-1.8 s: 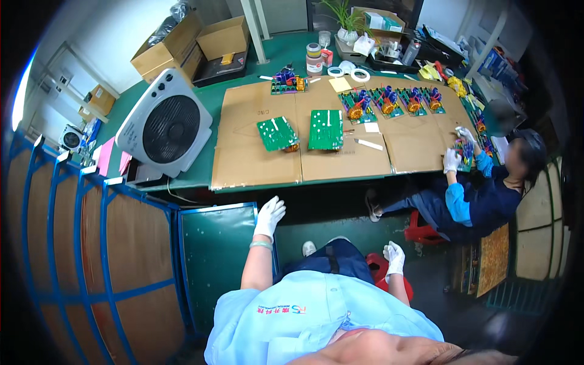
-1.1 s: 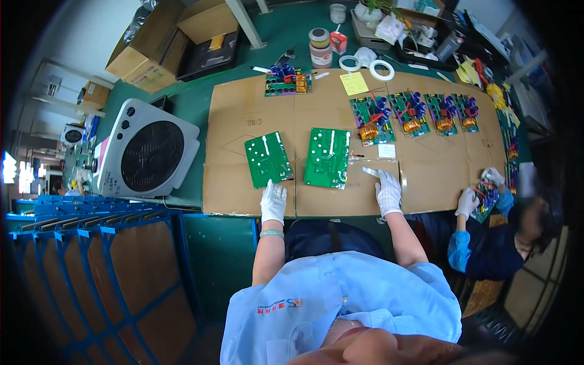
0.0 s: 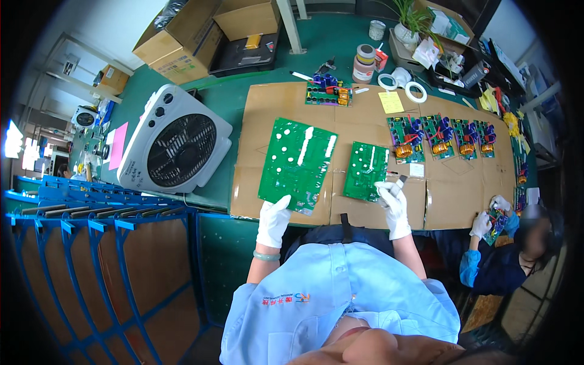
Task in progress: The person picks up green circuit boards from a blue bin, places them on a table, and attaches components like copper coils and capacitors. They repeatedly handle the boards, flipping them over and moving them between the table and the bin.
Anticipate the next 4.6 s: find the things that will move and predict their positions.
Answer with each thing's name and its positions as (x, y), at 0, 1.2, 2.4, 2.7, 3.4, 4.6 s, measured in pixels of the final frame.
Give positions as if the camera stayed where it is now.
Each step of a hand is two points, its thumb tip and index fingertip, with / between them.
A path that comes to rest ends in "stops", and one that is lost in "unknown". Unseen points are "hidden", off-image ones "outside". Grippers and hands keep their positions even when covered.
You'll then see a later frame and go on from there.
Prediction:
green circuit board with copper coil: (297, 165) (319, 176) (322, 184) (321, 185) (329, 179) (336, 183)
white utility knife: (398, 186) (373, 202) (367, 200) (370, 195) hidden hidden
left hand: (287, 197)/(285, 182) (297, 218)/(294, 210) (292, 231)/(293, 214) (297, 224)/(296, 210) (308, 221)/(298, 195) (332, 203)/(353, 211)
right hand: (383, 190)/(377, 187) (344, 209)/(343, 186) (340, 210)/(342, 199) (344, 206)/(346, 200) (360, 195)/(366, 208) (354, 213)/(356, 177)

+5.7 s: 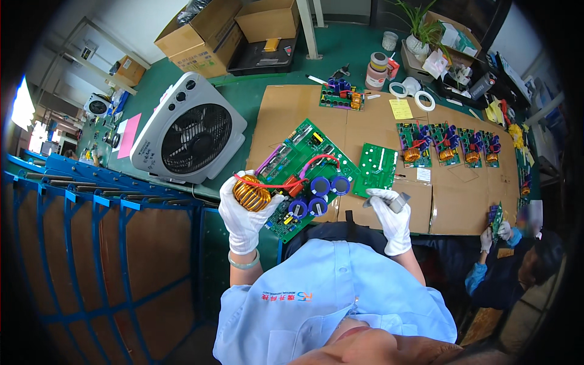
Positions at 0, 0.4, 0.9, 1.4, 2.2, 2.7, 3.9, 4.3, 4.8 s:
green circuit board with copper coil: (314, 180) (301, 185) (309, 188) (314, 151) (325, 136) (347, 176) (358, 183) stops
white utility knife: (396, 203) (400, 197) (394, 172) (322, 181) (347, 164) (404, 212) stops
right hand: (372, 202)/(370, 193) (376, 197)/(374, 188) (367, 173)/(370, 163) (307, 182)/(311, 163) (346, 178)/(335, 156) (411, 209)/(390, 197) (425, 189)/(401, 188) (420, 189)/(404, 188) (418, 191)/(403, 185)

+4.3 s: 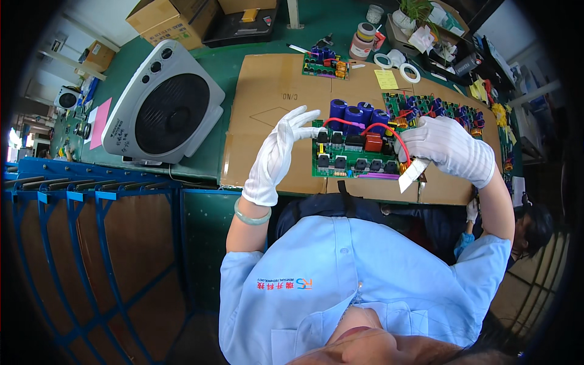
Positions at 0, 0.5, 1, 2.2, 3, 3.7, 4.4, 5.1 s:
green circuit board with copper coil: (362, 146) (365, 145) (368, 148) (372, 159) (195, 242) (185, 222) (189, 209) (194, 208)
white utility knife: (412, 174) (412, 173) (410, 173) (421, 150) (251, 183) (273, 213) (301, 216) hidden
left hand: (284, 122)/(305, 110) (284, 119)/(316, 123) (288, 121)/(322, 126) (268, 147)/(307, 149) (229, 265)/(245, 224) (216, 227)/(215, 223) (211, 211)/(209, 210) (256, 236)/(267, 231)
right hand: (425, 155)/(409, 153) (423, 156)/(409, 150) (423, 154)/(407, 150) (400, 154)/(385, 148) (255, 210)/(246, 200) (268, 224)/(266, 216) (297, 225)/(295, 223) (304, 222)/(302, 222)

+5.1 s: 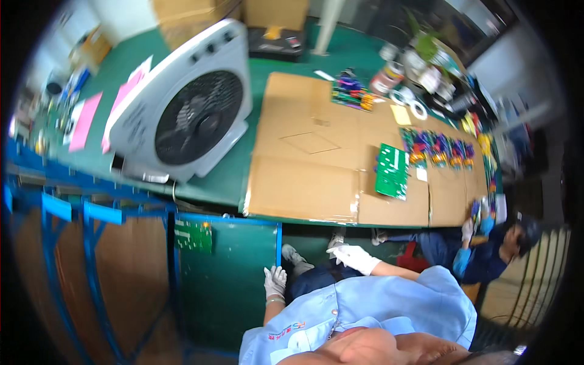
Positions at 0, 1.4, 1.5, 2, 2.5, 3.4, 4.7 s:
green circuit board with copper coil: (392, 171) (393, 170) (393, 168) (400, 171) (443, 198) (432, 208) (450, 211)
white utility knife: hidden (390, 195) (393, 192) (408, 184) (417, 185) (439, 187) (461, 197)
left hand: (264, 269)/(274, 263) (329, 214)/(331, 212) (329, 209)/(330, 208) (329, 211)/(332, 209) (405, 193)/(396, 180) (400, 230)/(385, 201) (398, 221)/(419, 204)
right hand: (336, 253)/(331, 253) (381, 190)/(382, 188) (382, 190)/(384, 186) (398, 186)/(399, 183) (439, 191)/(432, 181) (435, 188)/(420, 176) (451, 219)/(443, 191)

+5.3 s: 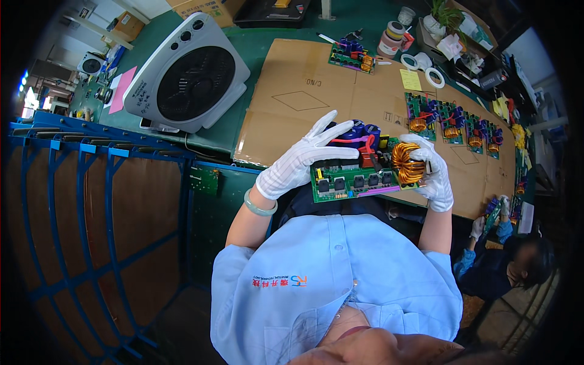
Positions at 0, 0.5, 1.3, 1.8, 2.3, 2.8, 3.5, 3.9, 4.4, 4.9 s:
green circuit board with copper coil: (367, 168) (367, 168) (372, 170) (391, 176) (411, 180) (414, 175) (342, 172) (275, 179) (227, 211) (226, 217)
white utility knife: (428, 168) (427, 166) (430, 166) (447, 175) (467, 180) (468, 171) (383, 138) (307, 148) (246, 190) (251, 201)
right hand: (413, 190)/(407, 154) (415, 193)/(405, 153) (417, 192)/(408, 153) (434, 196)/(426, 162) (454, 196)/(449, 170) (456, 190)/(450, 162) (381, 161)/(363, 144) (308, 164)/(297, 164) (243, 203)/(246, 203) (246, 212)/(250, 206)

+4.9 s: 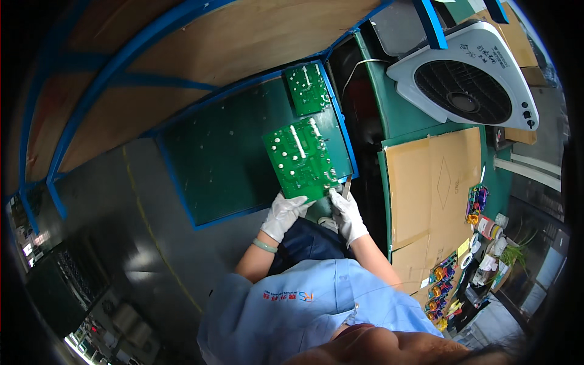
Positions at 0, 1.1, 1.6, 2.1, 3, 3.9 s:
green circuit board with copper coil: (301, 162) (267, 106) (269, 103) (259, 100) hidden hidden
white utility knife: (346, 189) (353, 210) (352, 214) (358, 222) (340, 287) (283, 291)
red plastic stool: hidden hidden hidden hidden (310, 316) (275, 284)
left hand: (302, 197)/(302, 180) (268, 124)/(267, 121) (268, 120)/(264, 116) (279, 173)/(279, 179) (406, 254)/(400, 252) (397, 263)/(408, 262)
right hand: (332, 192)/(333, 184) (343, 212)/(337, 211) (342, 217)/(336, 215) (348, 223)/(343, 219) (343, 284)/(338, 281) (285, 296)/(280, 294)

